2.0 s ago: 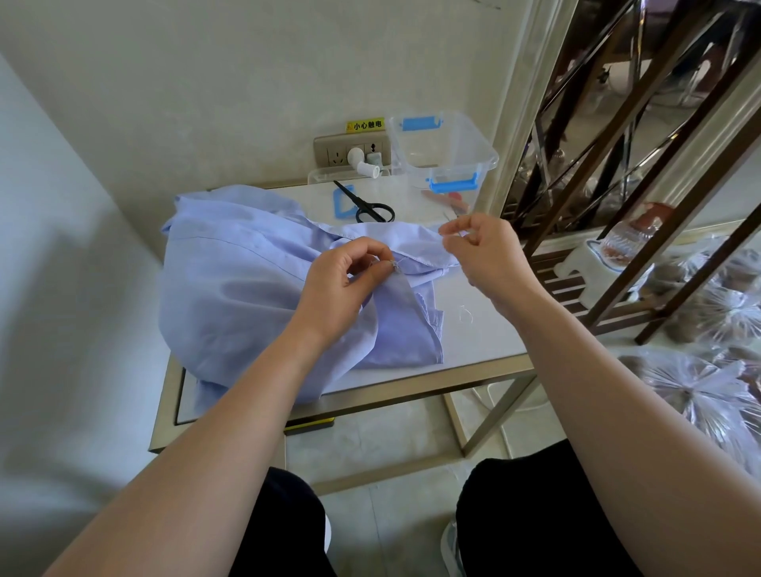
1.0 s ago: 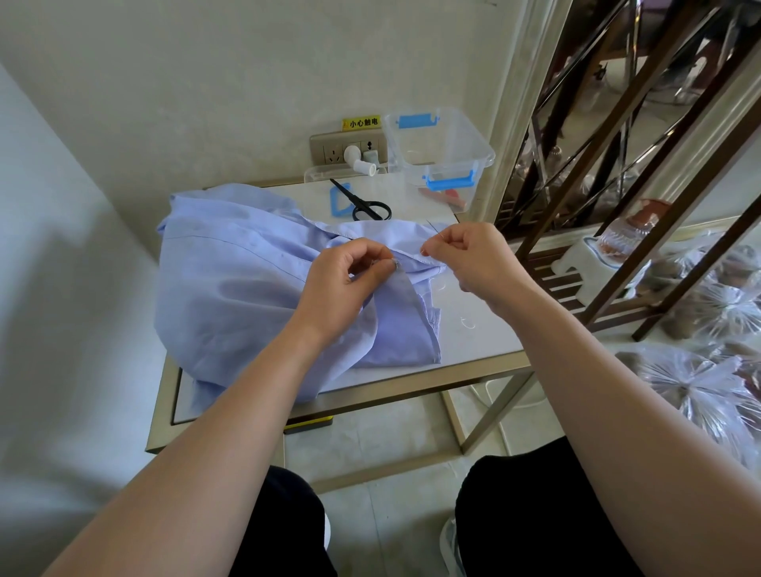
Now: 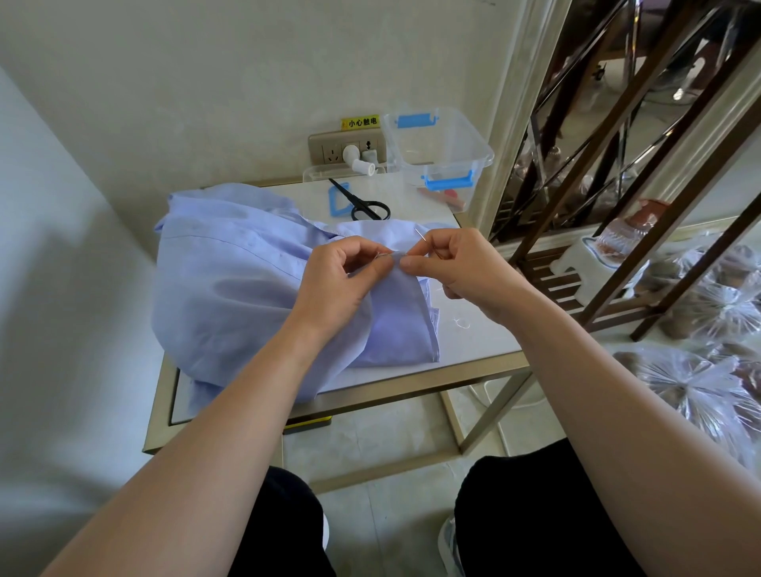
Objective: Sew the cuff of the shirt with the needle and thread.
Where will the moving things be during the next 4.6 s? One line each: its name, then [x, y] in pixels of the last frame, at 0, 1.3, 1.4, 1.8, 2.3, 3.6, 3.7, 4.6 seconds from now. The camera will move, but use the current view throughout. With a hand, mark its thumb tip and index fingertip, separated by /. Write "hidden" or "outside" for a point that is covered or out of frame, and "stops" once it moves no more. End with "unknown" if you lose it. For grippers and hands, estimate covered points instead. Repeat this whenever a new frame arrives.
sewing needle with white thread: [421, 236] [414, 255] [407, 252] [404, 255] [400, 256] [402, 253] [400, 252] [385, 277]
left hand: [389, 258]/[391, 257] [393, 260]/[398, 264] [394, 261]/[401, 263] [391, 259]/[406, 261] [396, 262]/[404, 265] [375, 248]/[377, 252] [378, 251]/[382, 252] [368, 254]/[375, 260]
right hand: [399, 263]/[410, 266] [423, 254]/[415, 263] [405, 254]/[415, 265] [399, 253]/[411, 266] [411, 259]/[407, 265] [380, 262]/[395, 263] [380, 260]/[394, 262] [376, 291]/[384, 296]

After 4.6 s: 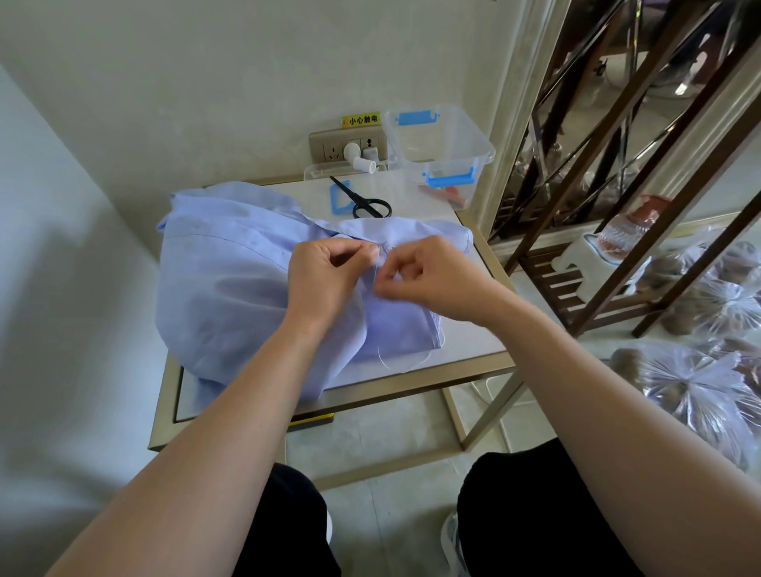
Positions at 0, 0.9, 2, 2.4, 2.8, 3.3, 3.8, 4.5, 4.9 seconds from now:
sewing needle with white thread: [388, 275] [407, 275] [427, 249] [425, 248] [408, 255] [405, 262] stops
left hand: [370, 252]/[377, 258] [378, 252]/[387, 253] [394, 260]/[398, 259] [392, 259]/[398, 260] [389, 257]/[397, 258] [388, 256]/[397, 258] [389, 257]/[396, 262] [387, 266]/[386, 269] [389, 264]/[398, 269]
right hand: [379, 289]/[386, 294] [394, 290]/[405, 291] [406, 257]/[413, 265] [405, 262]/[407, 260] [418, 257]/[406, 260] [419, 260]/[402, 262] [420, 263]/[403, 265] stops

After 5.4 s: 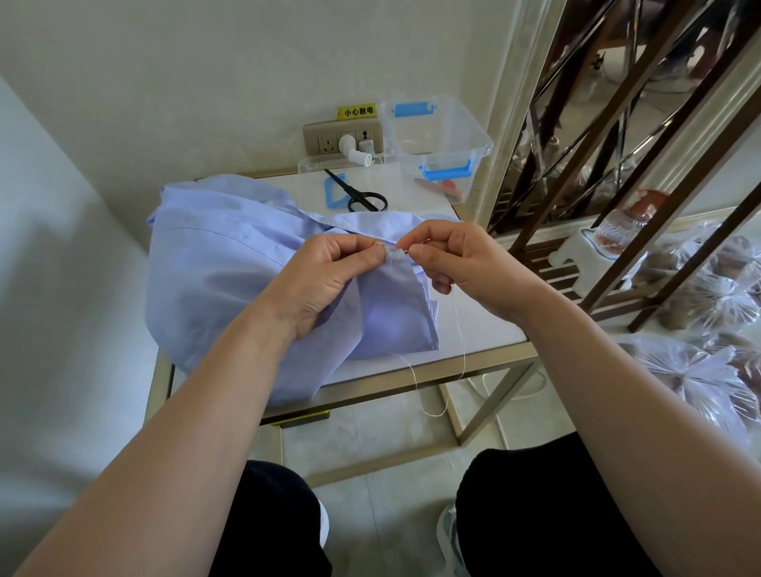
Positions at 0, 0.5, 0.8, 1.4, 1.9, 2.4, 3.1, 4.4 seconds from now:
sewing needle with white thread: [400, 250] [393, 244] [395, 245] [390, 244] [387, 335] [390, 242] [393, 241] [391, 306]
left hand: [383, 252]/[395, 256] [382, 250]/[392, 257] [385, 252]/[395, 259] [384, 249]/[391, 256] [348, 234]/[353, 244] [370, 241]/[374, 245] [374, 243]/[378, 246] [368, 237]/[371, 241]
right hand: [410, 251]/[398, 255] [402, 249]/[396, 255] [406, 252]/[402, 258] [394, 247]/[394, 240] [390, 342]/[392, 345] [373, 249]/[385, 254] [371, 244]/[387, 254] [386, 326]/[391, 323]

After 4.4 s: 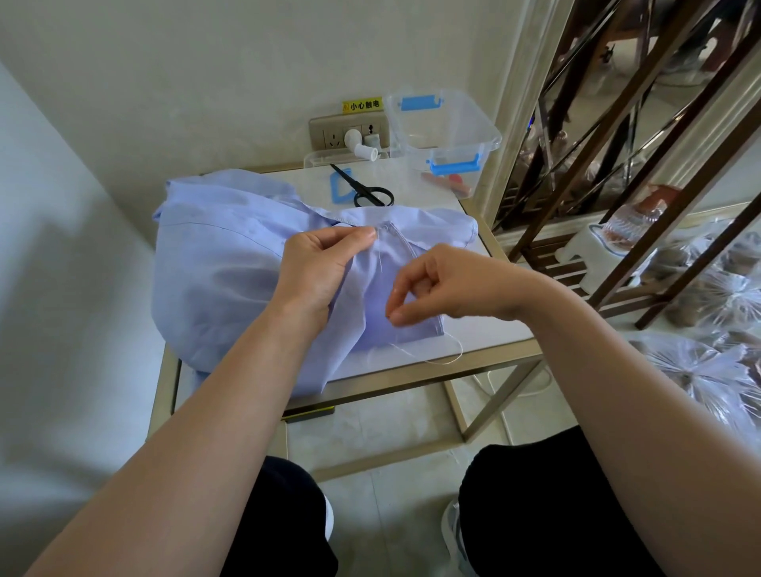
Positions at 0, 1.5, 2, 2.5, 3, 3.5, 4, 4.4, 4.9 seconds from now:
sewing needle with white thread: [398, 302] [427, 229] [425, 234] [414, 243] [411, 248] [411, 258] stops
left hand: [375, 232]/[378, 236] [381, 251]/[387, 252] [390, 246]/[396, 250] [388, 246]/[392, 245] [392, 247]/[396, 245] [391, 256]/[399, 255] [393, 257]/[393, 261] [389, 253]/[396, 252] [389, 254]/[397, 256]
right hand: [394, 321]/[398, 319] [409, 242]/[412, 250] [408, 245]/[407, 250] [430, 243]/[409, 248] [434, 247]/[403, 248] [435, 264]/[391, 252] [431, 258]/[406, 260] [436, 250]/[407, 257] [433, 256]/[406, 262]

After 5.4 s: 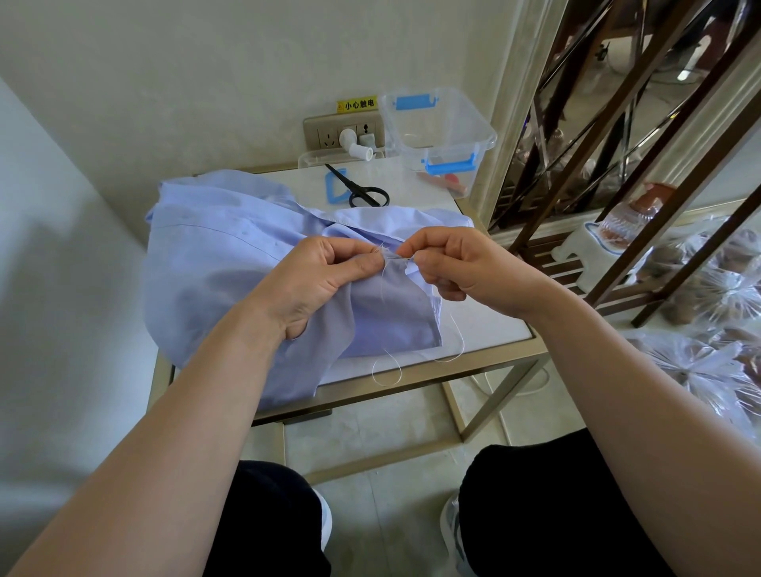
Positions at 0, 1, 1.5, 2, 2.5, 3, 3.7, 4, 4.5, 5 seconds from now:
sewing needle with white thread: [398, 258] [397, 253] [398, 237] [389, 240] [374, 245] [383, 322] [373, 302] [399, 214] [385, 324] [385, 230]
left hand: [383, 259]/[391, 263] [388, 259]/[398, 265] [382, 245]/[388, 246] [378, 247]/[386, 250] [383, 248]/[386, 258] [352, 229]/[354, 237] [361, 234]/[364, 244] [365, 239]/[368, 241] [361, 234]/[360, 240] [367, 241]/[371, 241]
right hand: [418, 259]/[400, 264] [407, 256]/[405, 260] [422, 235]/[407, 241] [394, 246]/[394, 249] [375, 236]/[378, 239] [384, 323]/[388, 330] [373, 318]/[376, 318] [371, 245]/[386, 246] [378, 340]/[383, 337] [365, 261]/[380, 265]

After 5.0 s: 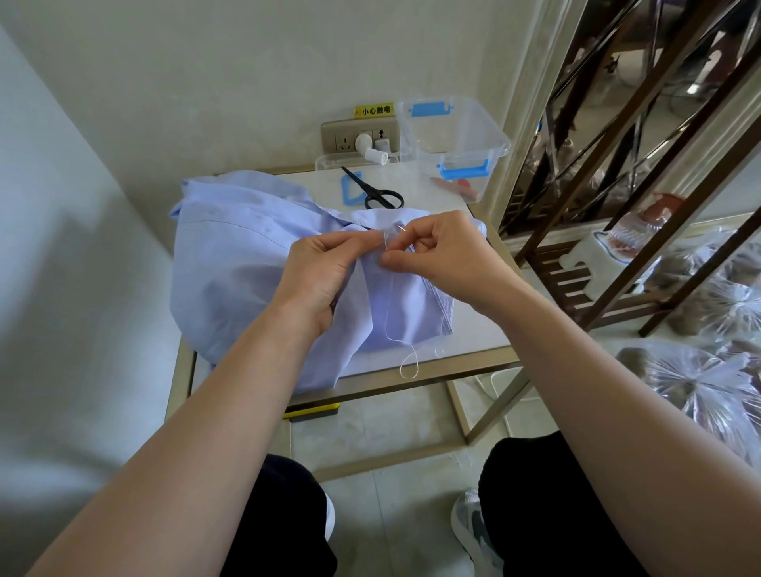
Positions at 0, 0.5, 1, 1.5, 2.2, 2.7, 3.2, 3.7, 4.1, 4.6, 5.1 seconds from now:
sewing needle with white thread: [403, 230] [412, 293] [438, 207] [444, 218] [449, 234] [420, 249] [418, 257] [418, 263] [417, 269] [413, 262] [414, 260]
left hand: [386, 240]/[390, 240] [377, 238]/[378, 239] [395, 259]/[398, 255] [389, 248]/[394, 250] [408, 263]/[407, 258] [402, 258]/[402, 252] [402, 257]/[406, 252] [401, 262]/[406, 258] [402, 268]/[402, 267] [398, 260]/[398, 263] [395, 260]/[401, 262]
right hand: [384, 259]/[397, 263] [402, 316]/[413, 313] [409, 235]/[414, 243] [418, 246]/[421, 253] [419, 259]/[420, 265] [431, 249]/[413, 249] [437, 257]/[411, 256] [437, 264]/[411, 260] [437, 274]/[414, 272] [431, 265]/[413, 267] [435, 260]/[413, 265]

